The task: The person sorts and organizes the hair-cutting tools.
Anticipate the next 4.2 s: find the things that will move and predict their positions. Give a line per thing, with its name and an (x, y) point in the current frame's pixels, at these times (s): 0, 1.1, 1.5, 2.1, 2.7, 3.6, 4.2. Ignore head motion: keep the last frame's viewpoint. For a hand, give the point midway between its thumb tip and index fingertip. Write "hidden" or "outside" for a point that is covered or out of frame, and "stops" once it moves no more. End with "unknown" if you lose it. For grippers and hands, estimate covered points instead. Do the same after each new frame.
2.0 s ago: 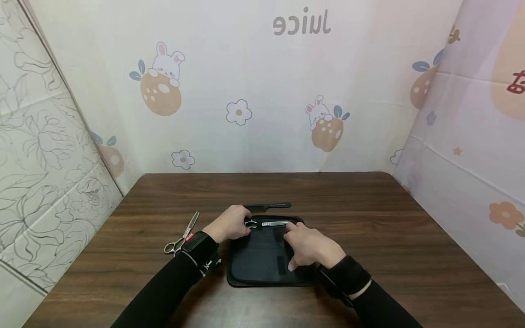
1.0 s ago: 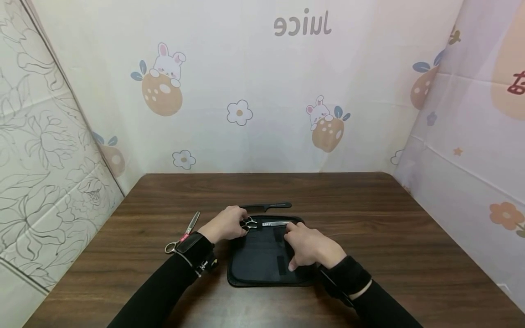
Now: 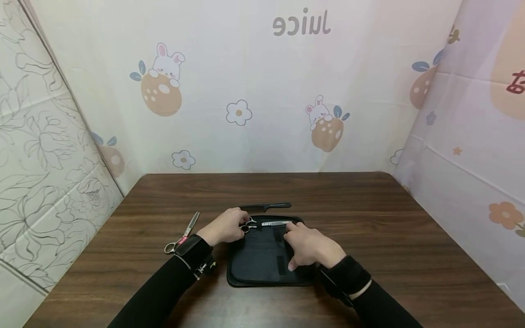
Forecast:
left hand: (253, 229) (248, 228) (249, 227) (231, 229) (208, 234) (188, 248) (187, 244)

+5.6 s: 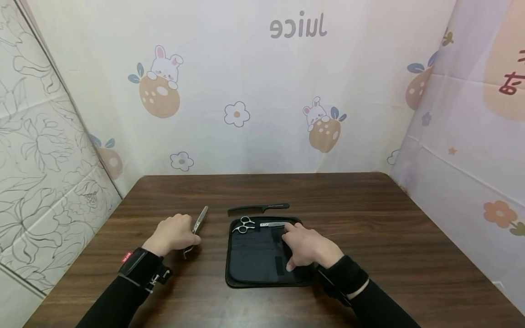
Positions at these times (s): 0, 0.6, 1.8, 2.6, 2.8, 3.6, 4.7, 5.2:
silver thinning shears: (195, 229) (211, 220) (232, 202) (245, 198) (249, 200) (255, 204) (265, 207) (271, 210)
left hand: (196, 241) (214, 231) (237, 214) (252, 210) (256, 213) (264, 215) (274, 218) (279, 223)
right hand: (293, 259) (293, 259) (293, 258) (293, 258) (293, 258) (291, 254) (288, 216) (284, 208)

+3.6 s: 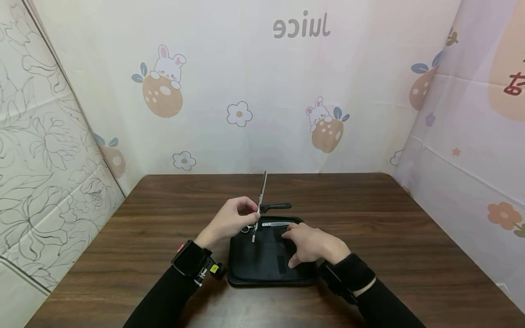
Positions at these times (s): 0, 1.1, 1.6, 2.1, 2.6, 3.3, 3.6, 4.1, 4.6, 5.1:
silver thinning shears: (259, 204) (269, 207) (275, 210) (279, 212) (280, 213) (280, 214) (282, 214) (287, 211) (290, 210) (292, 210)
left hand: (266, 215) (276, 217) (281, 222) (285, 224) (287, 225) (288, 226) (287, 224) (273, 226) (267, 241) (267, 242)
right hand: (294, 254) (291, 216) (287, 208) (288, 207) (288, 206) (289, 207) (290, 205) (294, 203) stops

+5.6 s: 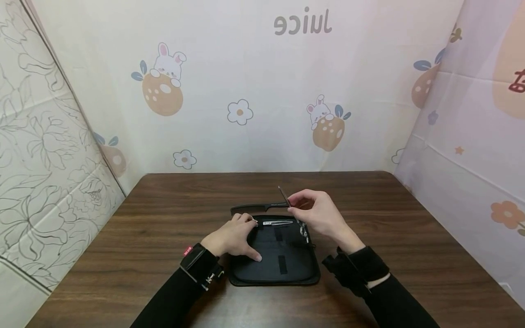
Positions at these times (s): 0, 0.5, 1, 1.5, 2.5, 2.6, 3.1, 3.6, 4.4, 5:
silver thinning shears: (293, 210) (292, 209) (291, 212) (293, 215) (300, 226) (300, 227) (303, 229) (302, 230) (295, 233) (293, 233)
right hand: (297, 208) (295, 209) (297, 213) (302, 217) (308, 229) (309, 230) (312, 231) (310, 233) (305, 235) (304, 234)

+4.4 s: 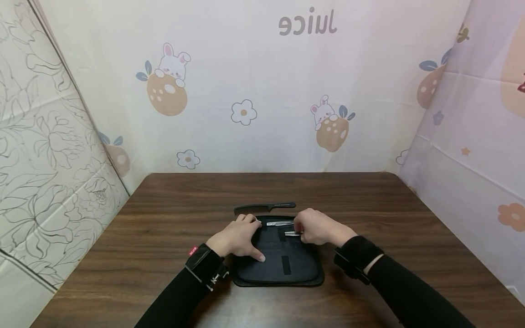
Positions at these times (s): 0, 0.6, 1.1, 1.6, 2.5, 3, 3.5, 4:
right hand: (309, 236) (307, 235) (305, 235) (303, 235) stops

